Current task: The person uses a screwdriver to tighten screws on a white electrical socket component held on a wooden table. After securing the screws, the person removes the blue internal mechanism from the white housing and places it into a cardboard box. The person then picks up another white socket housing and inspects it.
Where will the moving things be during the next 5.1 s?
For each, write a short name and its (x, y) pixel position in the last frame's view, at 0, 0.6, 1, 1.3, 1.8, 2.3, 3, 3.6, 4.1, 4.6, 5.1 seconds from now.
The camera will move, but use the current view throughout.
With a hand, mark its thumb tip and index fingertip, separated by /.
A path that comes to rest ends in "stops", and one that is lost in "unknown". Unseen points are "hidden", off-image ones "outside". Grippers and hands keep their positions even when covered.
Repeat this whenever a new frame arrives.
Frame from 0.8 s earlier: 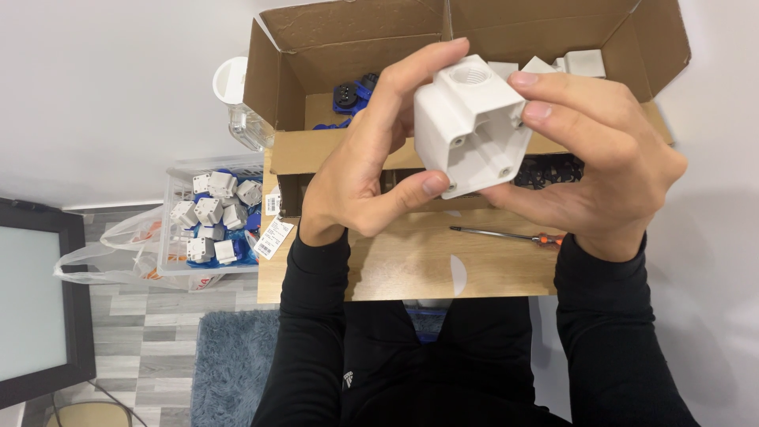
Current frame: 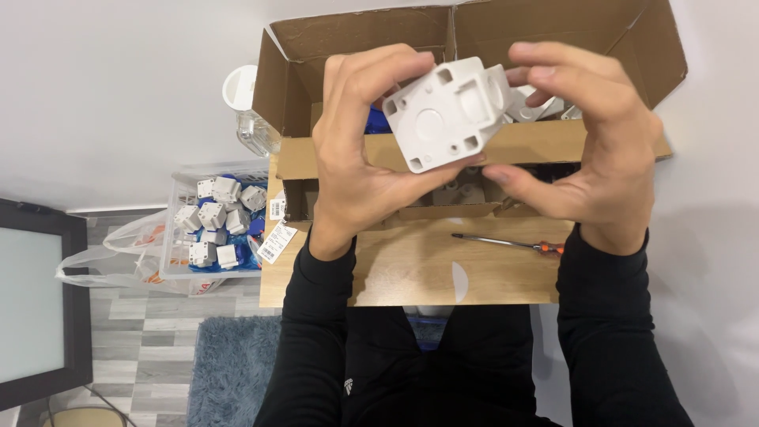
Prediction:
white plastic socket housing: (445, 114) (458, 116) (466, 122) (469, 124) (472, 122) (472, 123) (472, 127) (473, 130) (469, 131) (469, 130) (474, 127)
left hand: (482, 153)/(425, 63) (475, 136)/(446, 86) (471, 145)/(430, 102) (476, 145)/(428, 112) (479, 159)/(433, 112) (477, 163)/(436, 115) (473, 166)/(434, 119) (474, 170)/(431, 126) (478, 164)/(456, 124) (471, 154)/(457, 123) (469, 153)/(462, 123)
right hand: (479, 163)/(541, 77) (487, 135)/(524, 88) (494, 138)/(534, 91) (500, 140)/(535, 91) (506, 152)/(531, 111) (509, 160)/(536, 118) (510, 166)/(541, 129) (510, 162)/(541, 135) (506, 166)/(534, 138) (498, 164)/(532, 142) (503, 150)/(529, 138)

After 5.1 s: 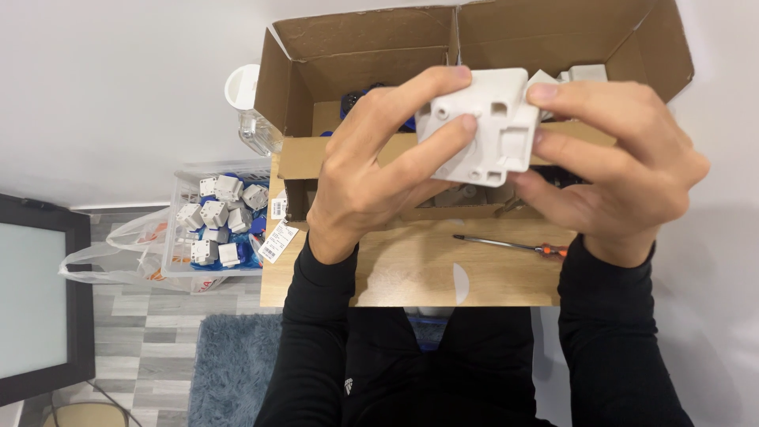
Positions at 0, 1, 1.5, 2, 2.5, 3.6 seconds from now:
white plastic socket housing: (479, 127) (605, 76) (615, 92) (590, 101) hidden hidden
left hand: (474, 154)/(468, 124) (477, 123)/(463, 131) (482, 143)/(472, 148) (474, 180)/(444, 184) (223, 177)/(214, 183) (256, 248)/(234, 233)
right hand: (508, 151)/(535, 139) (633, 54)/(689, 100) (649, 83)/(679, 90) (639, 89)/(676, 101) (571, 349)/(549, 310) (491, 419)/(489, 418)

